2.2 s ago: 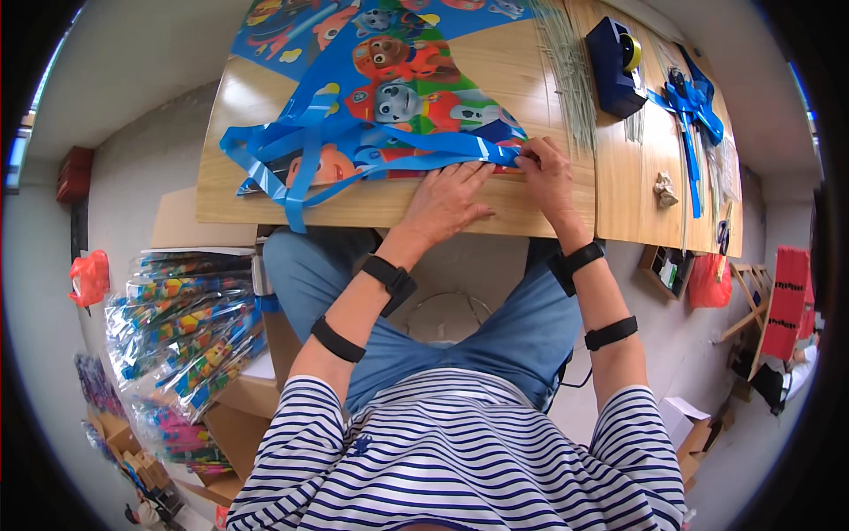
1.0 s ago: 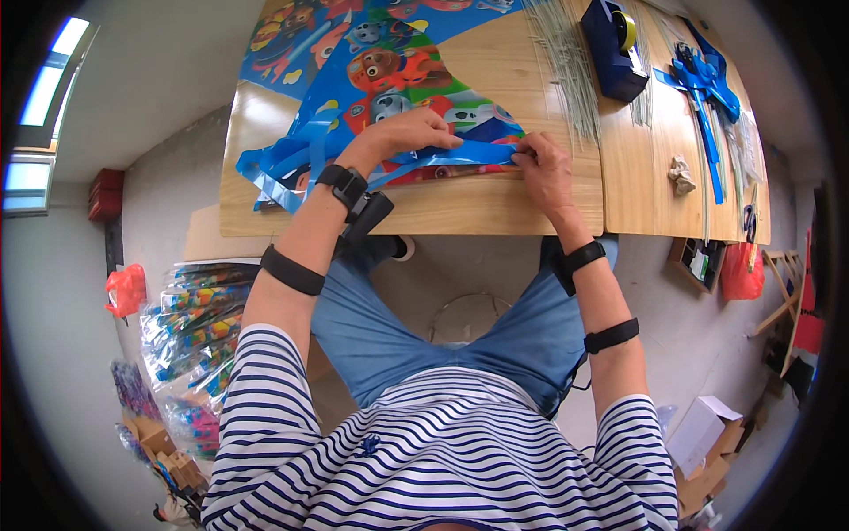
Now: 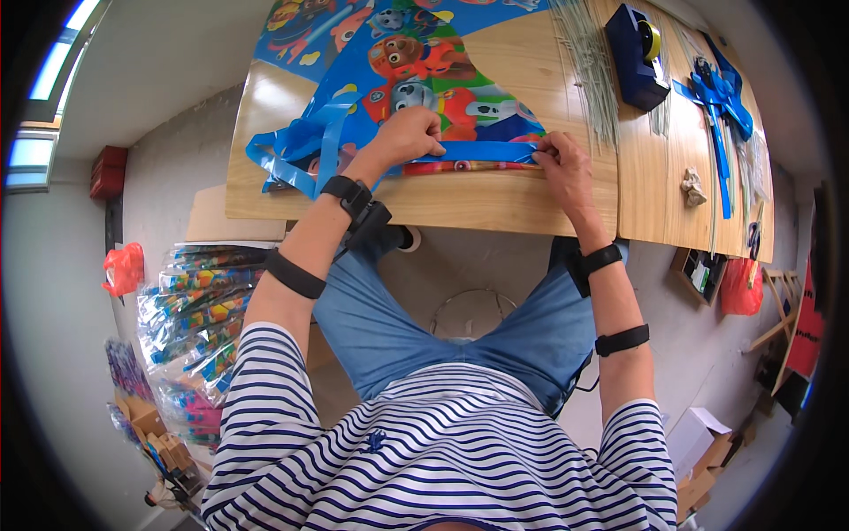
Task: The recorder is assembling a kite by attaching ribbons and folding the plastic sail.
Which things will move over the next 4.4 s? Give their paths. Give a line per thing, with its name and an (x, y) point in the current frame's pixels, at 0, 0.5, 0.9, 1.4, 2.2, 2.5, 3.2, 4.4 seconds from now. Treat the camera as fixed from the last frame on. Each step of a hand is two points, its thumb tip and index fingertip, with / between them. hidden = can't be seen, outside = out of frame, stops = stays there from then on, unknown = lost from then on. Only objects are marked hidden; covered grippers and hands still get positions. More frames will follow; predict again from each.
long blue kite tail ribbons: (444, 151) (450, 151) (357, 135) (361, 133) (375, 150) (335, 159) (326, 171) (345, 166)
left hand: (441, 154)/(431, 143) (443, 155)/(430, 143) (444, 151)/(431, 142) (450, 153)/(439, 145) (347, 161)/(340, 152) (245, 179)/(242, 173) (243, 191)/(239, 187) (319, 162)/(317, 145)
right hand: (538, 156)/(542, 148) (504, 155)/(515, 138) (427, 196)/(453, 136) (436, 192)/(466, 133) (443, 196)/(456, 137) (447, 195)/(444, 149) (454, 193)/(449, 150) (453, 192)/(448, 149)

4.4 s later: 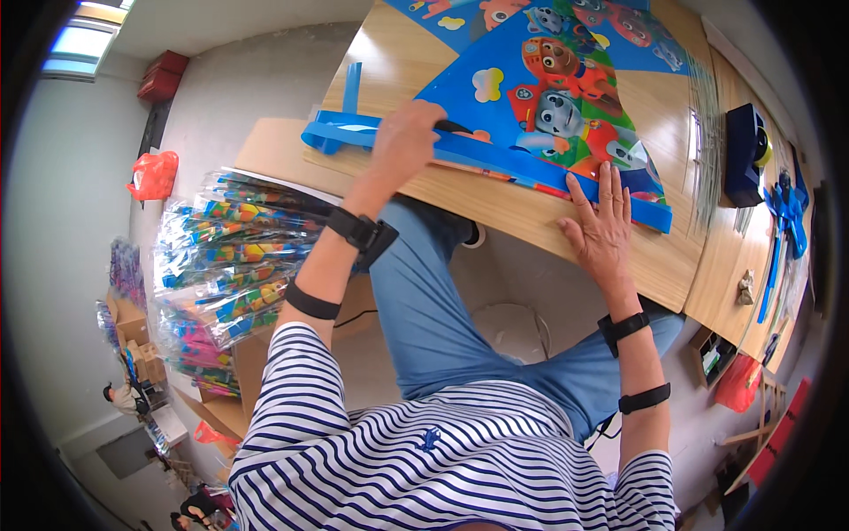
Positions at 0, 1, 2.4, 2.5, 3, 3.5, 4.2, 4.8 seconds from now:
long blue kite tail ribbons: (464, 151) (454, 153) (472, 157) (475, 157) (468, 154) (469, 151) (356, 125) (494, 114)
left hand: (436, 136)/(440, 117) (399, 146)/(398, 132) (443, 146)/(454, 136) (450, 157)/(454, 138) (494, 200)/(470, 152) (506, 202)/(475, 154) (510, 178)/(490, 144) (504, 202)/(473, 157)

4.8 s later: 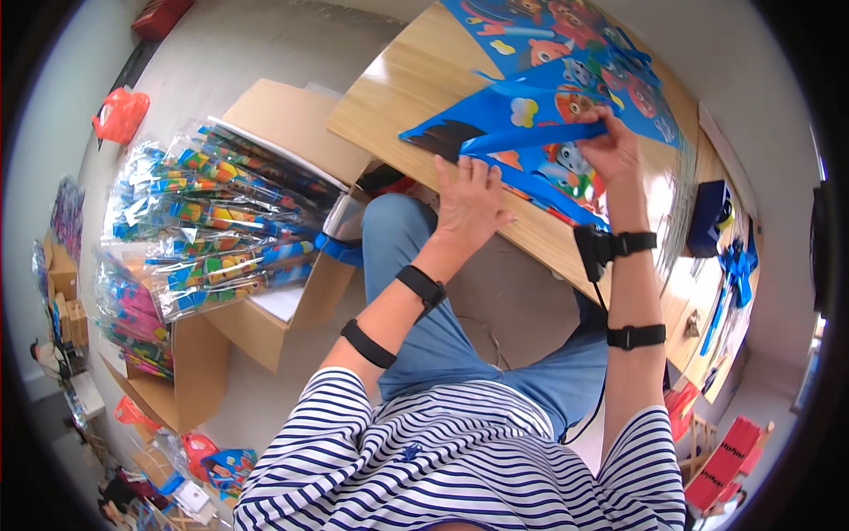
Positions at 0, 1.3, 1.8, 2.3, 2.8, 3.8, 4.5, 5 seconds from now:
long blue kite tail ribbons: (524, 138) (569, 188) (578, 186) (582, 204) (580, 210) (596, 229) (569, 231) (609, 236)
left hand: (510, 217)/(493, 170) (494, 212)/(481, 175) (491, 213)/(479, 183) (493, 210)/(474, 183) (494, 211)/(477, 178) (494, 214)/(484, 187) (498, 216)/(484, 187) (496, 216)/(486, 179)
right hand: (606, 108)/(598, 102) (649, 206)/(644, 201) (668, 202)/(661, 197) (672, 226)/(666, 223) (661, 234)/(658, 233) (533, 166)/(537, 170) (528, 190)/(538, 201) (533, 184)/(542, 184)

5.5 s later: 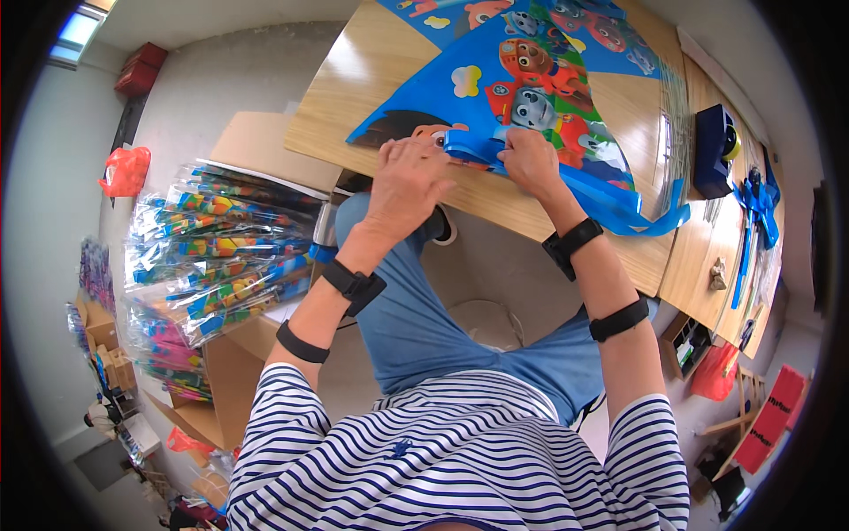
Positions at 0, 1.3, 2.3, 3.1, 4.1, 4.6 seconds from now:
long blue kite tail ribbons: (584, 189) (584, 187) (594, 188) (575, 182) (588, 193) (605, 201)
left hand: (448, 182)/(440, 156) (455, 135)/(447, 134) (448, 142)/(444, 136) (446, 144)/(436, 138) (502, 150)/(500, 141) (505, 155)/(500, 142)
right hand: (505, 155)/(510, 151) (499, 154)/(510, 151) (514, 161)/(527, 159) (509, 171)/(504, 162) (527, 176)/(524, 157) (544, 176)/(555, 153)

